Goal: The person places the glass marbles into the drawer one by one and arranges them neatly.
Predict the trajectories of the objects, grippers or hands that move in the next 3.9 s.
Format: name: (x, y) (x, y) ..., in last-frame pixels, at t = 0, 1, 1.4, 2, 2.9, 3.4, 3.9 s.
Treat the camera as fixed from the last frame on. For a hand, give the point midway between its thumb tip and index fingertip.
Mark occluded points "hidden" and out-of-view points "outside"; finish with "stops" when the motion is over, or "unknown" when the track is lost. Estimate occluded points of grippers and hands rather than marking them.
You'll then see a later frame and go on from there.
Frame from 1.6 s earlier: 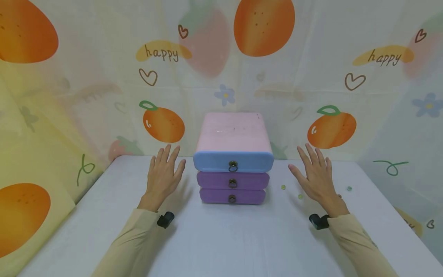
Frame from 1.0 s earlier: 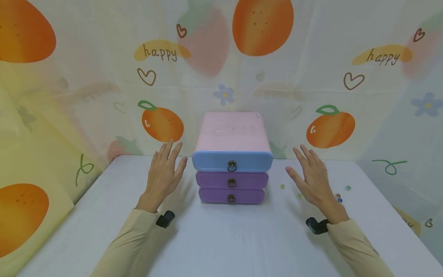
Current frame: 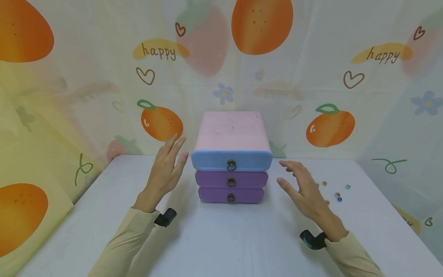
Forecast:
left hand: (182, 146) (196, 143) (200, 143) (200, 144) unknown
right hand: (275, 171) (254, 179) (247, 178) (236, 176) (227, 172) (227, 172) (227, 176)

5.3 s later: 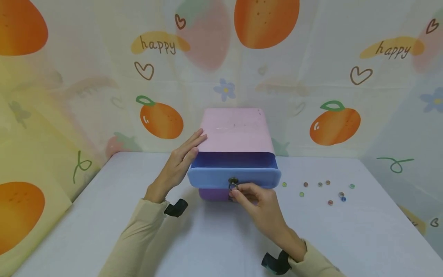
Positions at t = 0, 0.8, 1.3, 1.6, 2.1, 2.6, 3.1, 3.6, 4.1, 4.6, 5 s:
blue plastic drawer with ring pull: (234, 172) (234, 176) (235, 178) stops
right hand: (229, 193) (231, 200) (231, 204) (230, 206) (229, 208) (228, 212) (229, 214) (228, 214) (228, 216) (239, 212) (247, 212)

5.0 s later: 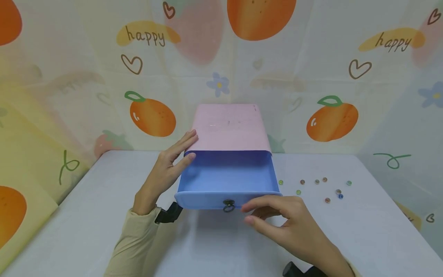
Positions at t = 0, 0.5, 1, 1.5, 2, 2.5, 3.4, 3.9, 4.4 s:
right hand: (242, 215) (262, 203) (272, 192) (278, 180) (280, 173) (279, 172) (279, 170) (280, 173) (280, 175)

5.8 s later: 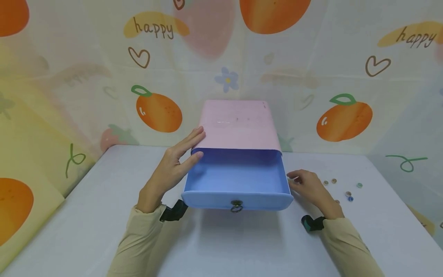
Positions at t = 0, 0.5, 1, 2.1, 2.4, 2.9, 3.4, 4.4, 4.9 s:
yellow-green glass marble: hidden hidden hidden (295, 178) (295, 177) (295, 174) (295, 172) (295, 167) (295, 165)
right hand: (283, 179) (283, 184) (284, 184) (289, 179) (289, 177) (290, 174) (289, 173) (290, 167) (290, 167)

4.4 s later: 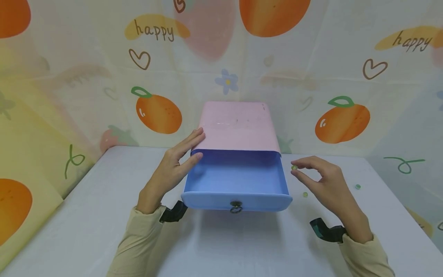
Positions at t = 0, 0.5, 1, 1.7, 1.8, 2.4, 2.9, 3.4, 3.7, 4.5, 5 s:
yellow-green glass marble: (294, 168) (294, 166) (292, 161) (277, 161) (275, 161) (264, 164) (255, 167) (250, 172) (250, 174) (250, 175) (248, 192)
right hand: (289, 168) (289, 168) (286, 164) (272, 164) (270, 165) (259, 168) (251, 169) (245, 174) stops

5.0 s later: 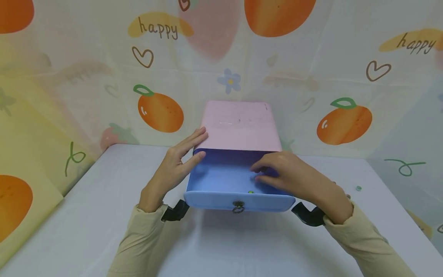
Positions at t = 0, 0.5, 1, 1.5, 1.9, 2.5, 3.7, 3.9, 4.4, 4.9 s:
right hand: (250, 176) (260, 173) (275, 173) (286, 174) (290, 180) (293, 185) (295, 187) (295, 188) (296, 189) (298, 192)

